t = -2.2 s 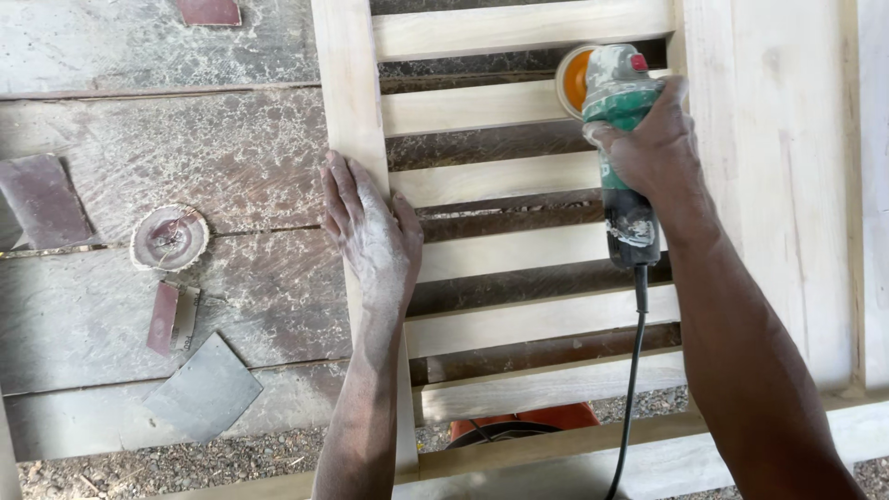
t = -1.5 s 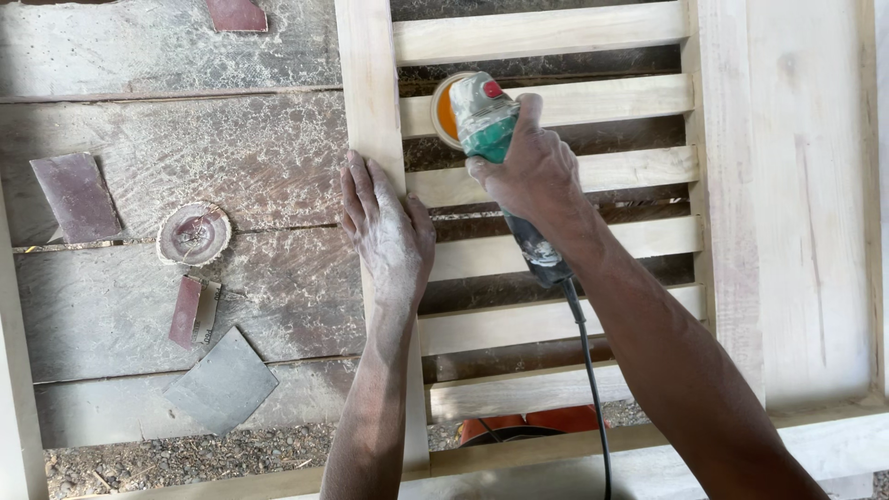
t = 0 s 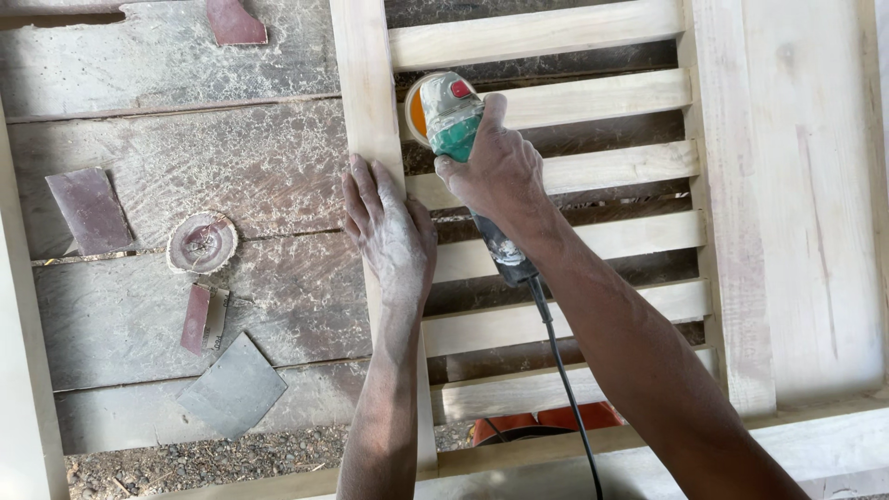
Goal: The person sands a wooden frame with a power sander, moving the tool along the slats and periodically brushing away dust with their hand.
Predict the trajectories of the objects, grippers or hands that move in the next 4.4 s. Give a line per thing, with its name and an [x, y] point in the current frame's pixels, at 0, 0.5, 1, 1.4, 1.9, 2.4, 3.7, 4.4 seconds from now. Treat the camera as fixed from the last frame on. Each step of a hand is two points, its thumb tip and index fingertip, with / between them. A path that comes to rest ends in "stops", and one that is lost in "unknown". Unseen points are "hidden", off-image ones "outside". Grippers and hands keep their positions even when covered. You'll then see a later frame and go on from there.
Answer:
green corded power sander: [465, 153] [534, 151] [565, 104] [473, 70] [539, 69] [554, 52] [424, 71] [505, 71]
left hand: [406, 204]/[371, 166] [403, 197]/[373, 160] [387, 127]/[353, 90] [382, 126]/[348, 90] [381, 120]/[342, 87] stops
right hand: [441, 163]/[493, 108] [512, 162]/[559, 119] [538, 104]/[596, 61] [442, 76]/[497, 16] [510, 68]/[566, 15] [527, 43]/outside [396, 70]/[450, 7] [476, 69]/[530, 24]

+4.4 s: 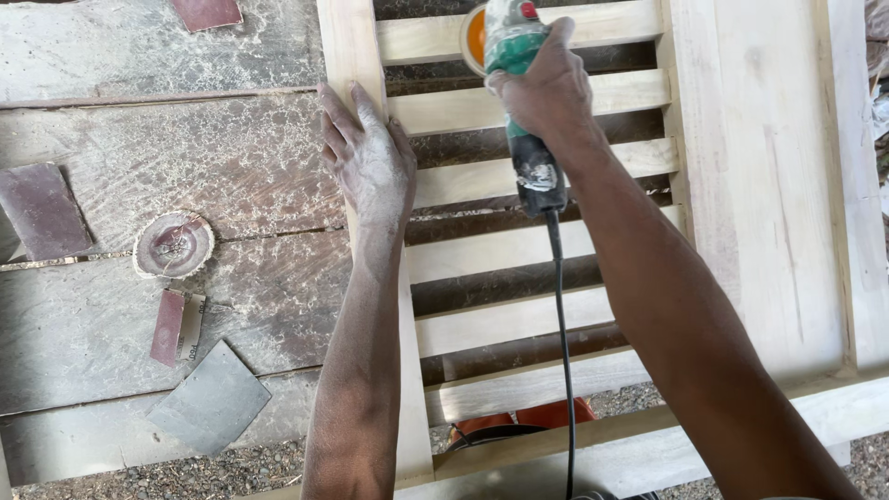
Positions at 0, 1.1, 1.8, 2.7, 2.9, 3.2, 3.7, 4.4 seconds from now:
green corded power sander: [522, 81] [668, 60] [560, 76] [455, 80] [456, 71] [447, 74] [446, 113] [449, 128]
left hand: [387, 121]/[348, 87] [388, 115]/[349, 76] [387, 111]/[347, 76] [474, 210]/[457, 167] [466, 203]/[452, 170] [473, 205]/[451, 174] [471, 191]/[458, 167] [464, 190]/[453, 161]
right hand: [494, 77]/[549, 36] [648, 47]/[729, 9] [538, 60]/[583, 32] [471, 22]/[437, 34] [465, 29]/[441, 36] [431, 81]/[435, 64] [423, 81]/[429, 76] [436, 84]/[438, 91]

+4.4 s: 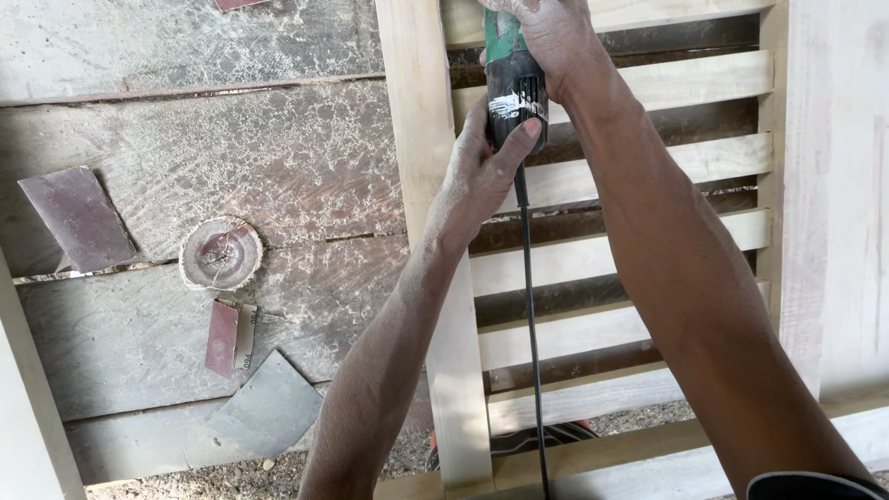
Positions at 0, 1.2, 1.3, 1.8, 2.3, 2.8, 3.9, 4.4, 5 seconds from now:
green corded power sander: [510, 49] [517, 67] [515, 69] [514, 69] [509, 72] [550, 78] [532, 76] stops
left hand: [535, 123]/[512, 90] [543, 133]/[525, 112] [543, 135]/[523, 114] [543, 141]/[521, 121] [537, 144]/[519, 125] [556, 201]/[522, 154] [565, 181]/[530, 152] stops
right hand: outside/[494, 3] [497, 15]/[499, 27] [496, 18]/[499, 32] [488, 21]/[488, 21] [479, 34]/[490, 22] [532, 75]/[532, 41] [503, 64]/[518, 47] [503, 65]/[520, 42] [504, 61]/[512, 35]

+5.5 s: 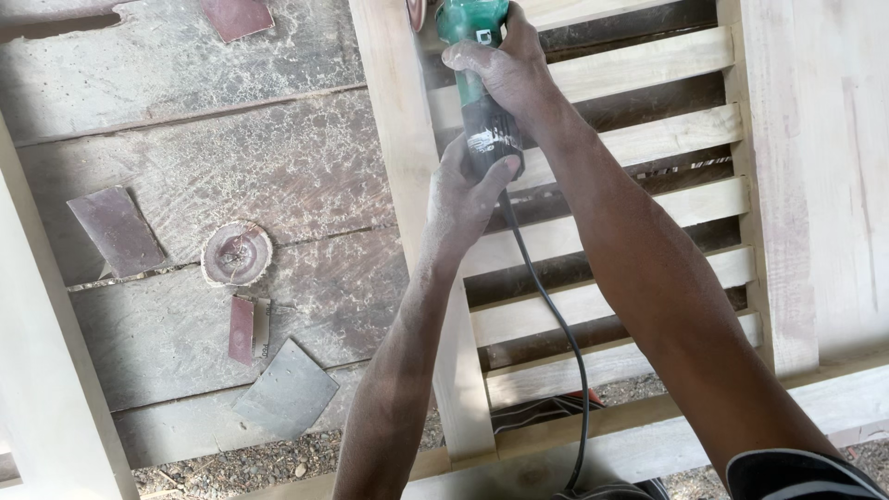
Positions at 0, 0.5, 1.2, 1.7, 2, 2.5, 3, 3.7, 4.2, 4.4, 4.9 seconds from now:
green corded power sander: [478, 62] [476, 60] [494, 69] [487, 71] [485, 76] [482, 85] [485, 87] [477, 90] [482, 95] [485, 97] [494, 102]
left hand: [515, 157]/[501, 136] [512, 159]/[482, 134] [523, 170]/[493, 142] [522, 172]/[493, 146] [518, 177]/[491, 155] [513, 186]/[491, 165] [513, 193]/[491, 169] [508, 198]/[491, 176] [511, 208]/[488, 181] [514, 211]/[490, 182] [522, 217]/[500, 186]
right hand: [450, 59]/[469, 21] [448, 59]/[475, 20] [469, 69]/[492, 20] [461, 76]/[489, 24] [458, 80]/[491, 25] [457, 91]/[490, 33] [460, 97]/[496, 36] [452, 104]/[490, 44] [457, 114]/[495, 55] [461, 112]/[500, 57] [471, 117]/[505, 63]

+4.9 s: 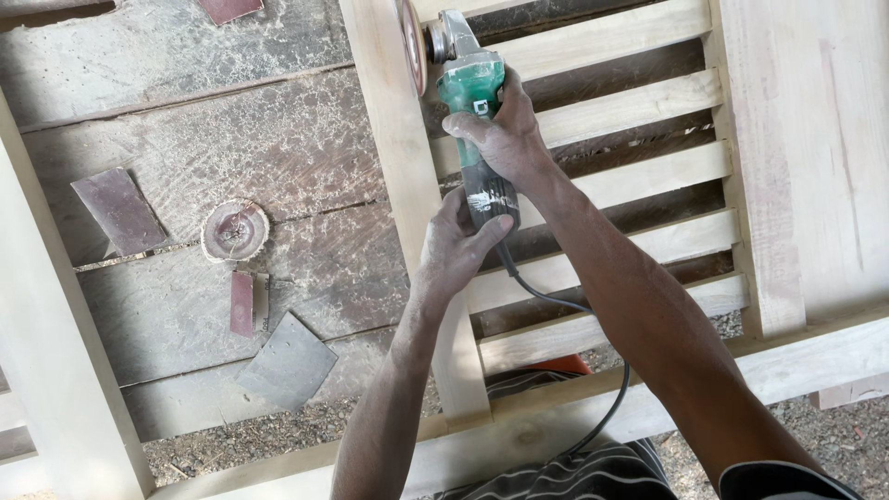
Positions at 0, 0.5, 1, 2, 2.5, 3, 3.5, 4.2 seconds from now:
green corded power sander: [474, 108] [469, 129] [468, 90] outside [640, 34] [737, 165] [736, 205] [751, 209]
left hand: [508, 217]/[487, 189] [507, 236]/[479, 206] [503, 197]/[481, 172] [508, 88]/[476, 53] [424, 73]/[429, 14] outside [435, 89]/[438, 22] [397, 30]/outside
right hand: [451, 125]/[483, 71] [447, 145]/[479, 90] [446, 105]/[477, 54] outside [653, 27]/[608, 35] [748, 169]/[692, 141] [747, 214]/[705, 179] [756, 217]/[719, 182]

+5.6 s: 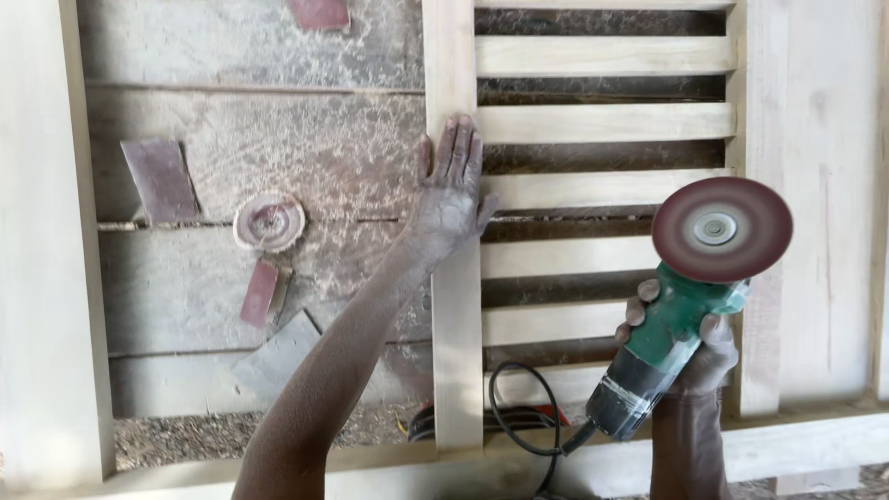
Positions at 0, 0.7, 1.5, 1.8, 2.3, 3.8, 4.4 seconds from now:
green corded power sander: [681, 306] [609, 331] [536, 356] [538, 365] [560, 247] [596, 108] [569, 270]
left hand: [499, 192]/[473, 128] [589, 446]/[627, 448] [607, 441]/[570, 393] [589, 419]/[573, 383] [637, 440]/[605, 385] [700, 405]/[701, 374] [694, 453]/[695, 439]
right hand: [717, 321]/[670, 275] [857, 289]/[827, 247] [549, 382]/[518, 317] [554, 396]/[522, 327] [551, 274]/[547, 208] [587, 140]/[597, 62] [574, 293]/[557, 223]

